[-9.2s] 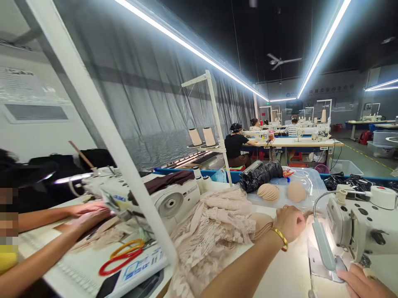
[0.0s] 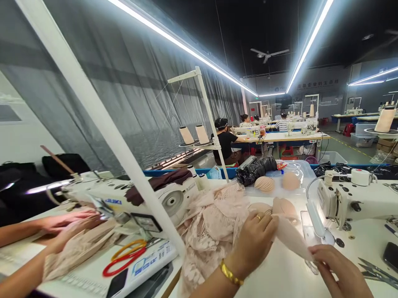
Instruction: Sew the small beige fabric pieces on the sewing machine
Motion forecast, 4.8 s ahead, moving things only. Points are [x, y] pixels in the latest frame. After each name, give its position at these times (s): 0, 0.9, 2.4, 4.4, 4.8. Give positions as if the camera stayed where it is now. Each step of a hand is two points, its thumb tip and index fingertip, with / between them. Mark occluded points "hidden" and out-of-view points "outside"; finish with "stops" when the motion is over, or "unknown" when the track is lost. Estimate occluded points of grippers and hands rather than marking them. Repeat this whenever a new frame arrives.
beige lace piece with cup pad: [291, 237] [289, 237] [294, 221] [311, 287] [315, 282]
left hand: [270, 234]/[279, 224] [315, 259]/[311, 262] [315, 241]/[311, 240] [299, 272]/[308, 275] [303, 267]/[308, 267]
right hand: [318, 263]/[311, 264] [340, 264]/[326, 267] [337, 255]/[322, 246] unknown

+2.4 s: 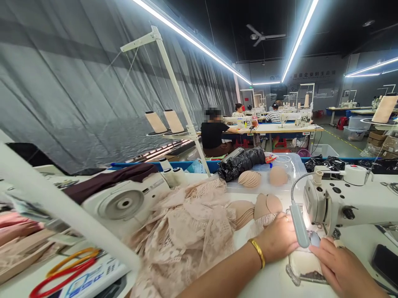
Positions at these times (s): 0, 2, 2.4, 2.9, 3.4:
beige lace piece with cup pad: [280, 222] outside outside [285, 296] [316, 285]
left hand: [301, 245]/[296, 244] [277, 297]/[289, 293] [281, 291]/[289, 284] [273, 261]/[281, 255] outside

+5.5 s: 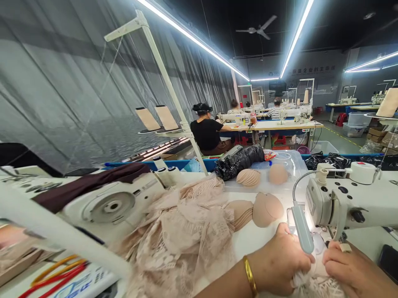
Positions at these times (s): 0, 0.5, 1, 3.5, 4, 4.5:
beige lace piece with cup pad: [316, 280] [315, 268] [314, 266] [313, 258] stops
right hand: [330, 269]/[334, 284] [334, 250]/[324, 244] [336, 252]/[326, 243] [325, 252]/[313, 240] [332, 249]/[323, 244] [333, 247]/[325, 243]

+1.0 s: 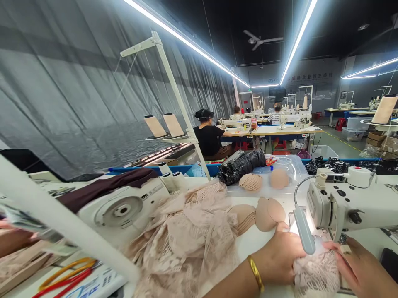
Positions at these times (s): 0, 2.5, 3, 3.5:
beige lace piece with cup pad: [316, 270] [315, 262] stops
left hand: [303, 271]/[298, 266] [300, 261]/[299, 261] [298, 258]/[296, 258] unknown
right hand: [338, 256]/[327, 247] [327, 256]/[315, 243] [334, 253]/[325, 248] [334, 250]/[327, 247]

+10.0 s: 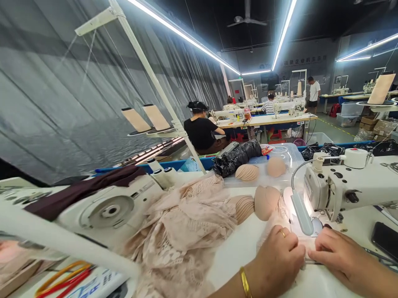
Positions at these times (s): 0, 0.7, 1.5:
left hand: [299, 256]/[296, 260] [304, 256]/[302, 260] [307, 235]/[300, 237]
right hand: [321, 256]/[311, 261] [323, 256]/[309, 258] [322, 238]/[309, 233]

